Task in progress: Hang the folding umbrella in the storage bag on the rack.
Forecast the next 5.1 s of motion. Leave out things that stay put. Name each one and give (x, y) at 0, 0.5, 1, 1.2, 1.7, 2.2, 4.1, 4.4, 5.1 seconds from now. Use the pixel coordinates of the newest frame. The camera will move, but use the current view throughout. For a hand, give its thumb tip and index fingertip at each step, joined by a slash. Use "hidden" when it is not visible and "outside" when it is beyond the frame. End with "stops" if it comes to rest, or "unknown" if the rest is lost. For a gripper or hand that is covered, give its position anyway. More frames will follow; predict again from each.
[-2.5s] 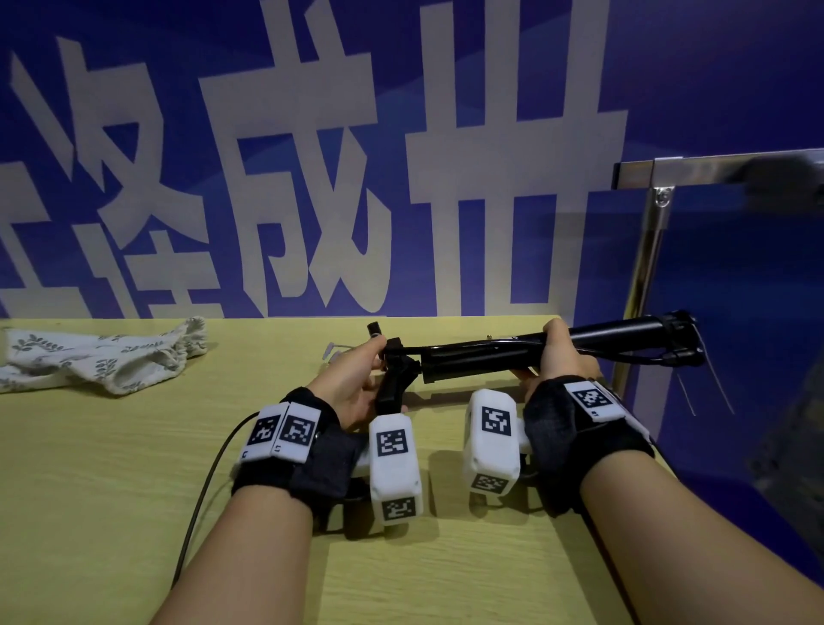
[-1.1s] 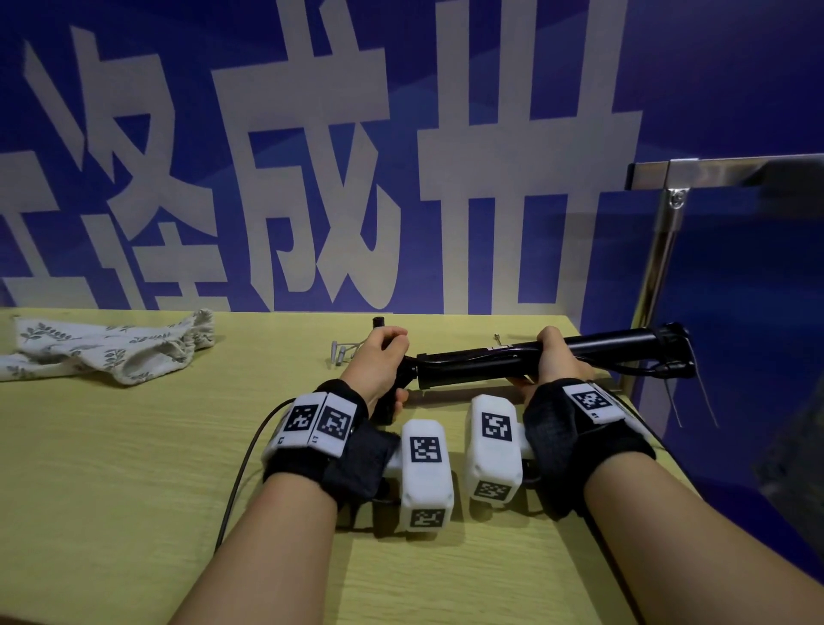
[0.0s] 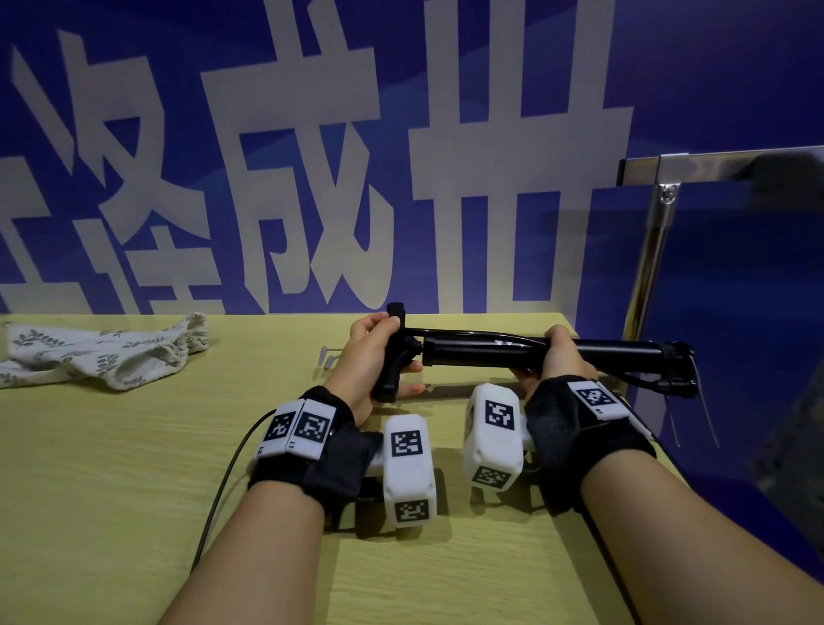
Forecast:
black hand air pump with hose: (534, 353) (533, 349) (533, 354) (534, 354) (532, 355) (521, 361) (500, 399) (521, 401) (497, 399)
left hand: (397, 317)/(398, 315) (391, 321)/(398, 309) (401, 321)/(400, 311) (409, 320)/(403, 313) (398, 322)/(394, 317) (379, 346)/(372, 319) (362, 348)/(365, 359) (359, 351)/(355, 343) (361, 354)/(351, 314)
right hand: (534, 332)/(545, 350) (532, 330)/(540, 349) (531, 334)/(540, 352) (535, 334)/(546, 352) (535, 329)/(544, 355) (517, 340)/(524, 346) unknown

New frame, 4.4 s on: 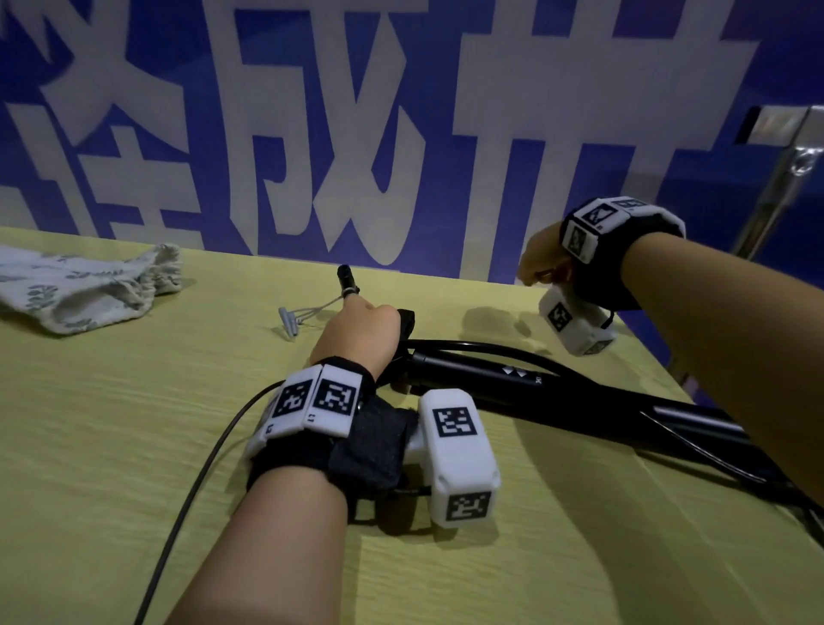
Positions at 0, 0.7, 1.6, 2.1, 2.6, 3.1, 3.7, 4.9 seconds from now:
black hand air pump with hose: (573, 401) (544, 395) (553, 416) (541, 411) (544, 415) (544, 416) (547, 417) (556, 422)
small metal inflation needle: hidden hidden (495, 343) (470, 323) (464, 338) (455, 341) hidden (463, 341)
left hand: (377, 317)/(369, 305) (381, 322)/(370, 269) (426, 294)/(417, 296) (435, 293)/(416, 274) (423, 290)/(418, 281) (424, 288)/(422, 282) (420, 296)/(421, 287) (423, 293)/(425, 281)
right hand: (530, 282)/(536, 281) (502, 302)/(504, 306) (501, 324)/(497, 331) (488, 320)/(485, 318) (475, 330)/(484, 337) (470, 334)/(479, 341) (466, 334)/(476, 343) (474, 336)/(482, 343)

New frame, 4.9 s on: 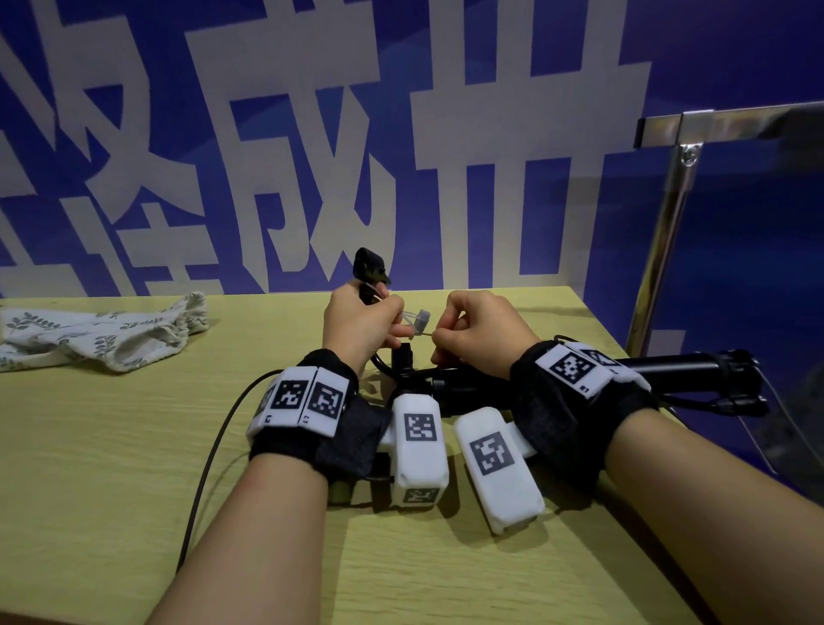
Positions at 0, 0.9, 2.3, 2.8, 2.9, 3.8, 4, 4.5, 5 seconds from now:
left hand: (393, 301)/(391, 291) (411, 296)/(406, 289) (417, 316)/(414, 309) (411, 321)/(404, 307) (412, 321)/(405, 307) (410, 316)/(402, 303) (411, 312)/(402, 299) (413, 316)/(406, 301) (400, 313)/(388, 296)
right hand: (435, 329)/(439, 333) (442, 322)/(444, 325) (443, 314)/(439, 321) (434, 326)/(439, 331) (433, 326)/(438, 333) (432, 327)/(432, 336) (431, 324)/(431, 332) (432, 327)/(431, 334) (435, 319)/(434, 327)

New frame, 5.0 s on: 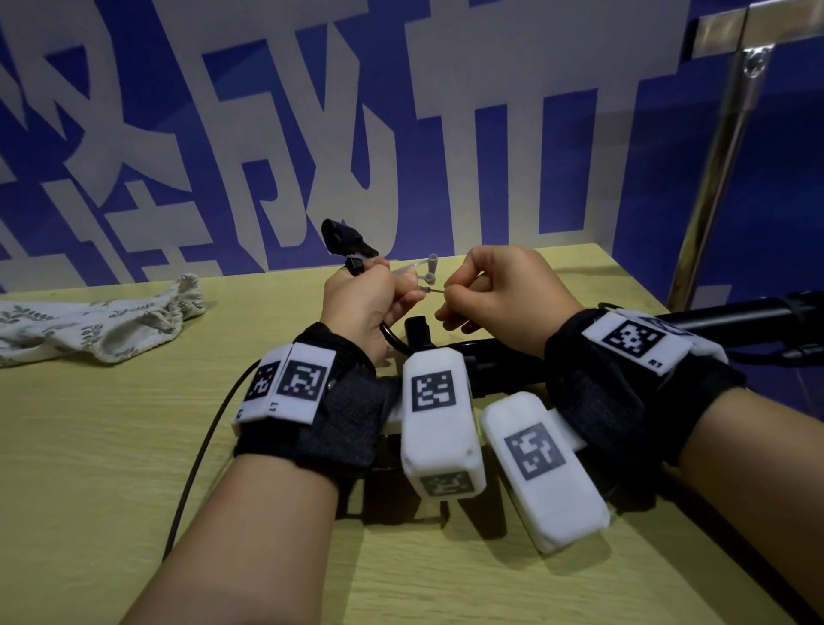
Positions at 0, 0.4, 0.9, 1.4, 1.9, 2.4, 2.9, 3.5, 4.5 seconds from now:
black hand air pump with hose: (534, 367) (535, 367) (534, 360) (620, 338) (637, 338) (627, 343) (638, 338) (534, 356) (527, 360)
small metal inflation needle: (435, 291) (445, 286) (450, 277) (452, 289) (451, 288) (452, 288) (463, 275) (467, 268) (442, 275)
left hand: (405, 282)/(390, 262) (413, 270)/(399, 256) (379, 264)/(336, 211) (365, 279)/(344, 281) (370, 282)/(366, 267) (360, 283)/(349, 283) (433, 247)/(432, 269) (392, 262)/(384, 267) (416, 266)/(406, 278)
right hand: (446, 285)/(446, 295) (454, 284)/(453, 287) (464, 278)/(460, 279) (467, 289)/(464, 289) (467, 289)/(463, 289) (469, 290)/(466, 289) (480, 279)/(478, 276) (483, 273)/(478, 270) (452, 275)/(452, 276)

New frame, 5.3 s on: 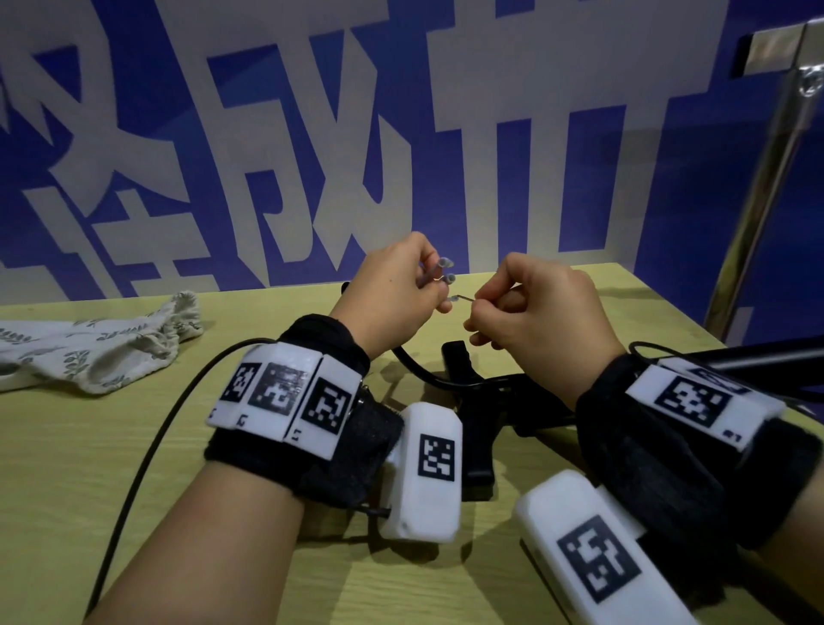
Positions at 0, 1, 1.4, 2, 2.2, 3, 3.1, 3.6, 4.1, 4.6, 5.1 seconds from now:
black hand air pump with hose: (560, 403) (566, 410) (564, 410) (690, 368) (698, 365) (717, 366) (722, 364) (730, 360) (720, 360) stops
small metal inflation needle: (466, 298) (465, 306) (465, 306) (472, 309) (475, 305) (468, 312) (469, 316) hidden hidden hidden hidden
left hand: (448, 272)/(444, 270) (450, 275)/(455, 270) (445, 277)/(450, 271) (455, 287)/(473, 291) (464, 289)/(473, 293) (453, 298)/(470, 305) (450, 301)/(469, 307) (454, 296)/(477, 303) (454, 300)/(463, 299) (452, 311)/(461, 309) (457, 317)/(458, 320)
right hand: (473, 303)/(481, 308) (478, 311)/(477, 319) (480, 310)/(464, 331) (489, 312)/(471, 342) (475, 302)/(464, 334) (470, 314)/(466, 354) (470, 315)/(466, 353) (469, 318)/(468, 344) (451, 318)/(455, 334) (446, 327)/(471, 345) (449, 332)/(479, 357)

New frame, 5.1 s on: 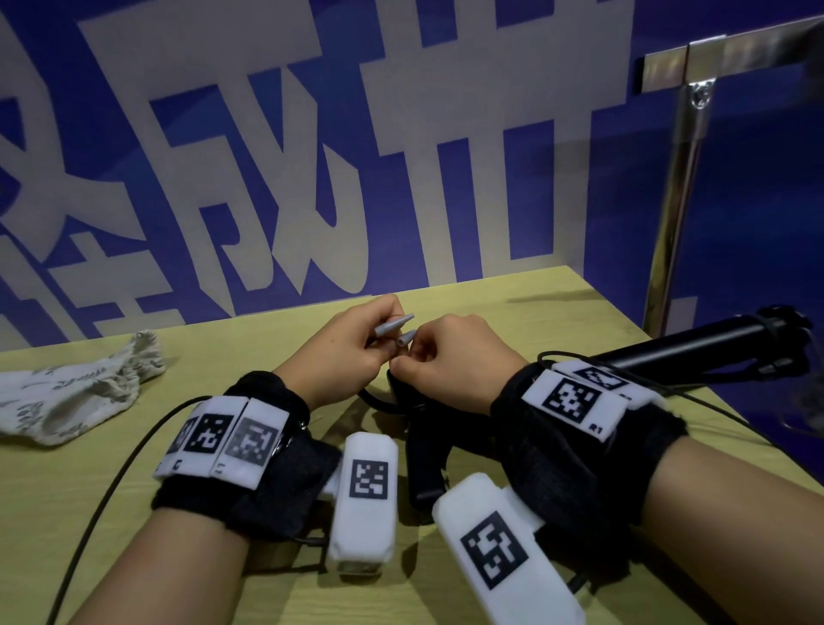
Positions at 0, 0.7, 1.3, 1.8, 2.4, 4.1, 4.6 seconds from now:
black hand air pump with hose: (612, 365) (609, 368) (605, 367) (619, 393) (619, 393) (528, 372) (508, 369)
small metal inflation needle: hidden (390, 331) (389, 329) (390, 350) (390, 350) hidden hidden
left hand: (401, 337)/(399, 341) (370, 322)/(379, 307) (363, 307)/(369, 287) (329, 313)/(349, 300) (334, 359)/(333, 371) (218, 395)/(209, 402) unknown
right hand: (391, 353)/(420, 375) (398, 333)/(392, 357) (425, 329)/(396, 345) (457, 316)/(424, 315) (508, 382)/(497, 369) (428, 410)/(381, 340) (419, 397)/(382, 331)

